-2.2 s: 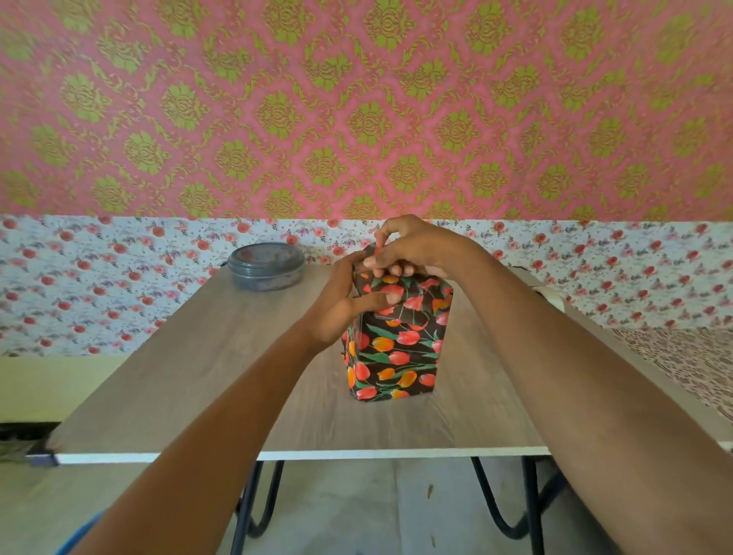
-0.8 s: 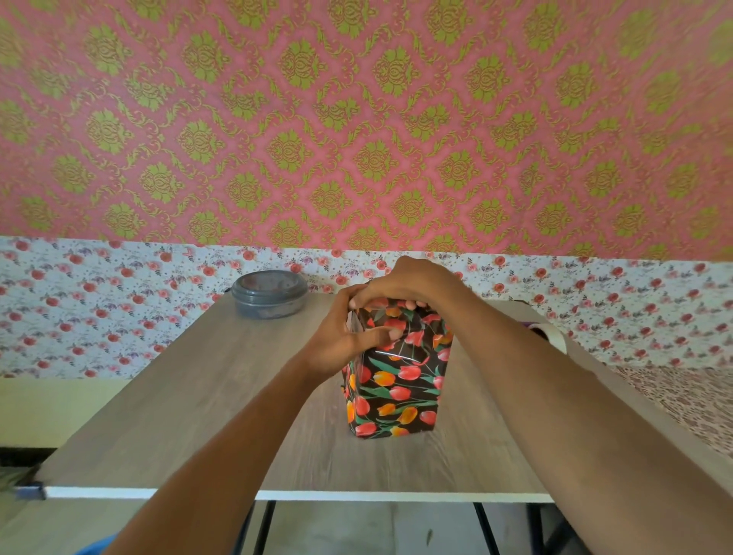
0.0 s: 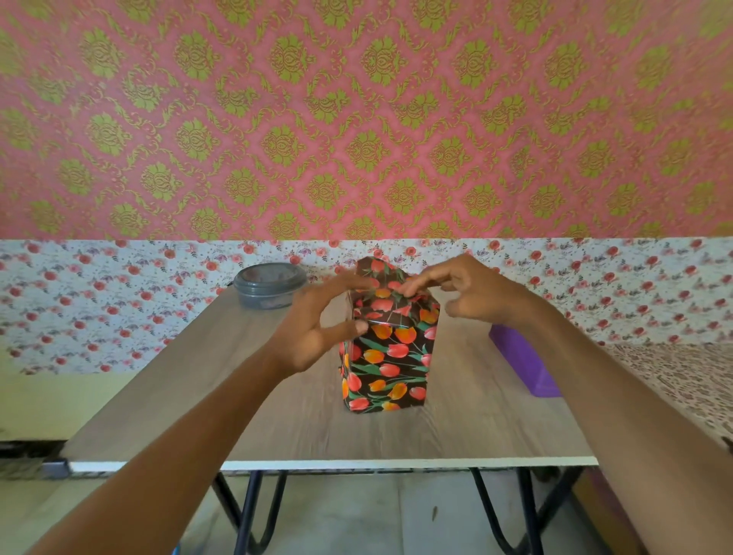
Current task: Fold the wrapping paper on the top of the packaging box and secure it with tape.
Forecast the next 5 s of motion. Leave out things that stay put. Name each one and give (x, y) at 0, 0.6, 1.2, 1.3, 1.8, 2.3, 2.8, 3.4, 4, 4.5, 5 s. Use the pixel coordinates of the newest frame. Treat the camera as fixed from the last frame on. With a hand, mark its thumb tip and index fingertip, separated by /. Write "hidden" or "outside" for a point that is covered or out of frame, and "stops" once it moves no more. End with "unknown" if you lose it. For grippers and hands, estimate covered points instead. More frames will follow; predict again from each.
left hand: (371, 317)/(375, 281) (378, 279)/(363, 265) (390, 277)/(377, 270) (388, 274)/(377, 274) (389, 283)/(375, 276) (391, 280)/(385, 282) (391, 279)/(379, 277) (401, 287)/(395, 269) (390, 279)/(397, 271) (370, 264)/(382, 265) (377, 266)/(385, 273)
right hand: (449, 312)/(408, 299) (402, 278)/(409, 288) (404, 275)/(404, 272) (405, 274)/(404, 268) (407, 274)/(415, 274) (410, 279)/(411, 265) (408, 281)/(407, 277) (412, 282)/(414, 257) (405, 287)/(403, 270) (403, 288)/(407, 267) (408, 288)/(410, 264)

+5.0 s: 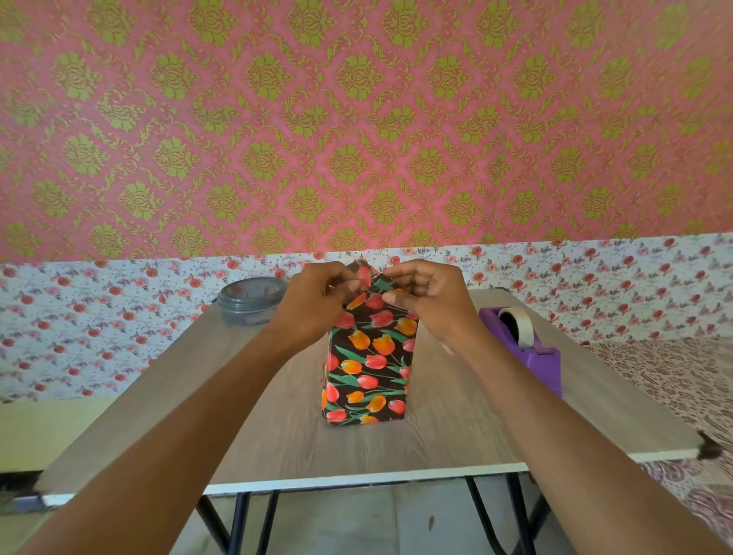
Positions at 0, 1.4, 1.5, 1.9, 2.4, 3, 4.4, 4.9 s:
left hand: (354, 280)/(362, 286) (346, 298)/(350, 290) (354, 293)/(359, 288) (354, 288)/(354, 289) (349, 287)/(347, 288) (345, 301)/(358, 301) (355, 301)/(362, 292) (360, 300)/(365, 286)
right hand: (385, 300)/(387, 277) (371, 290)/(367, 279) (374, 288)/(369, 279) (379, 283)/(376, 283) (383, 283)/(380, 286) (374, 286)/(378, 289) (377, 297)/(371, 286) (383, 309)/(382, 278)

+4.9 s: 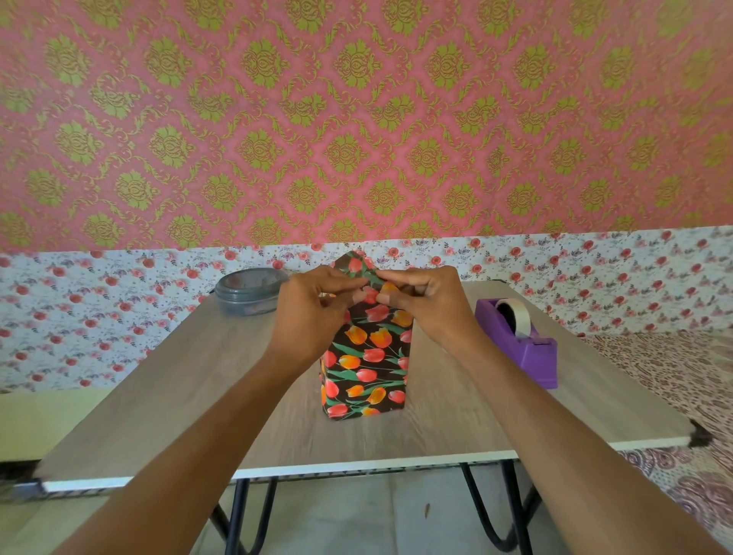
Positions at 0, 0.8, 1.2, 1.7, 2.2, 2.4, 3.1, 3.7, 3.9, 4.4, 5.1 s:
left hand: (358, 290)/(363, 275) (343, 292)/(356, 291) (348, 289)/(349, 299) (347, 292)/(344, 306) (357, 299)/(368, 299) (374, 305)/(378, 299) (373, 307)/(376, 296) (371, 306)/(375, 297) stops
right hand: (381, 299)/(381, 268) (372, 297)/(372, 292) (375, 288)/(370, 289) (369, 295)/(372, 298) (387, 296)/(394, 290) (400, 295)/(406, 287) (525, 336)/(542, 340) (512, 339)/(529, 341) (512, 343)/(528, 343) (539, 335)/(545, 334) (534, 366)/(546, 357)

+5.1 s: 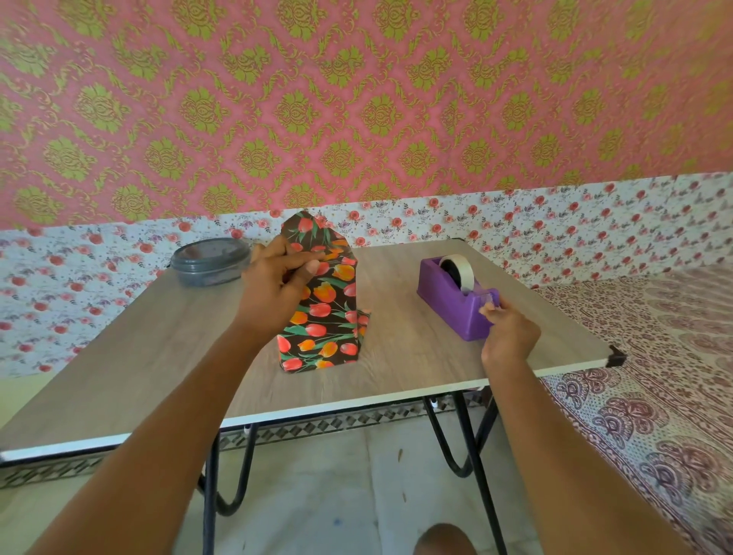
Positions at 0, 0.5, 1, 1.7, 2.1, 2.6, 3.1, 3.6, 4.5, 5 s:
strip of clear tape: (486, 303) (468, 294) (344, 220) (321, 245) (318, 253) (323, 253) hidden hidden hidden hidden
left hand: (313, 260)/(318, 248) (314, 256)/(320, 254) (305, 259)/(312, 252) (304, 262)/(300, 253) (305, 262)/(296, 259) (305, 259)/(306, 245) (305, 260)/(312, 254) (340, 244)/(337, 242) (462, 320)/(455, 299) (464, 319)/(453, 293)
right hand: (478, 310)/(489, 301) (456, 297)/(458, 294) (346, 224)/(346, 203) (317, 251)/(331, 231) (310, 254)/(341, 242) (332, 254)/(343, 242) (353, 252)/(335, 254) (460, 272)/(472, 272) (457, 289)/(469, 294) (489, 335)/(485, 342)

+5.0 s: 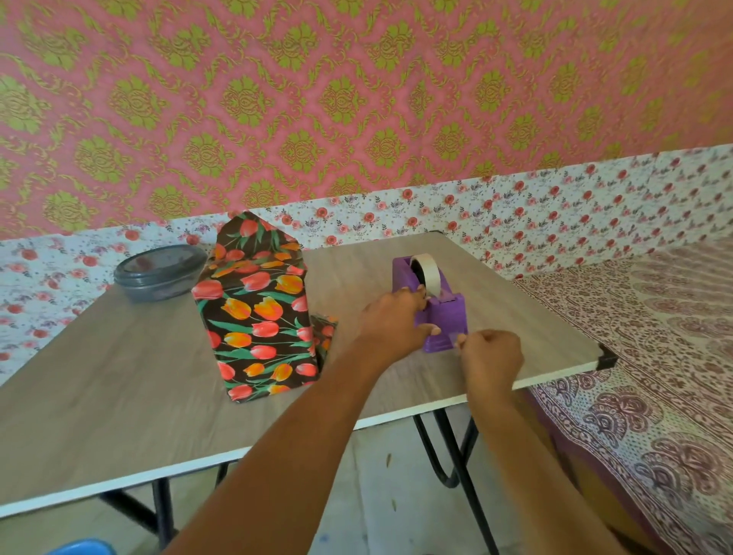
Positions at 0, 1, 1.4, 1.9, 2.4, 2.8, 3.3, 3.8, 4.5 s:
box wrapped in tulip-print paper: (258, 318) (275, 319) (278, 321) (279, 322) (279, 321) (278, 319) (283, 320) (276, 319) (288, 316)
strip of clear tape: (455, 326) (260, 217) (230, 254) (223, 267) (249, 264) hidden hidden hidden hidden
left hand: (439, 326)/(426, 297) (213, 294)/(219, 273) (212, 289)/(202, 286) (211, 289)/(196, 301) (213, 287)/(201, 285) (216, 280)/(222, 267) (207, 256)/(215, 276) (215, 288)/(226, 260) (242, 245)/(240, 259)
right hand: (468, 343)/(464, 351) (250, 226)/(261, 170) (224, 255)/(246, 236) (204, 276)/(247, 264) (259, 269)/(277, 261) (265, 239)/(288, 234) (291, 227)/(297, 242) (280, 277)/(312, 243) (270, 263)/(280, 234)

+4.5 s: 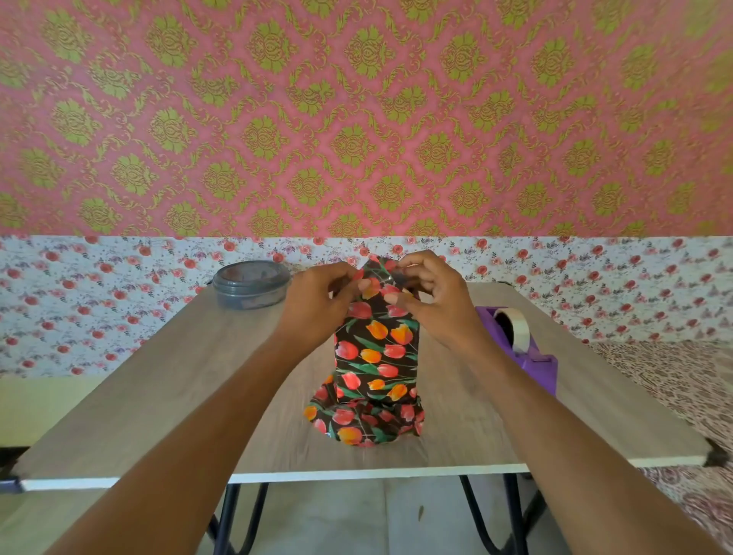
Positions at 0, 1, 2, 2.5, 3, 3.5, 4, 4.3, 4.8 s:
left hand: (367, 279)/(361, 290) (386, 257)/(395, 265) (383, 254)/(385, 247) (406, 272)/(389, 269) (367, 256)/(376, 261) (367, 246)/(383, 256) (365, 280)/(357, 281) (366, 267)/(364, 283) (361, 276)/(364, 273)
right hand: (386, 298)/(399, 273) (390, 287)/(402, 288) (391, 287)/(400, 291) (399, 288)/(403, 288) (392, 282)/(396, 284) (394, 282)/(391, 279) (382, 279)/(384, 281) (388, 276)/(380, 285) (390, 281)/(386, 273)

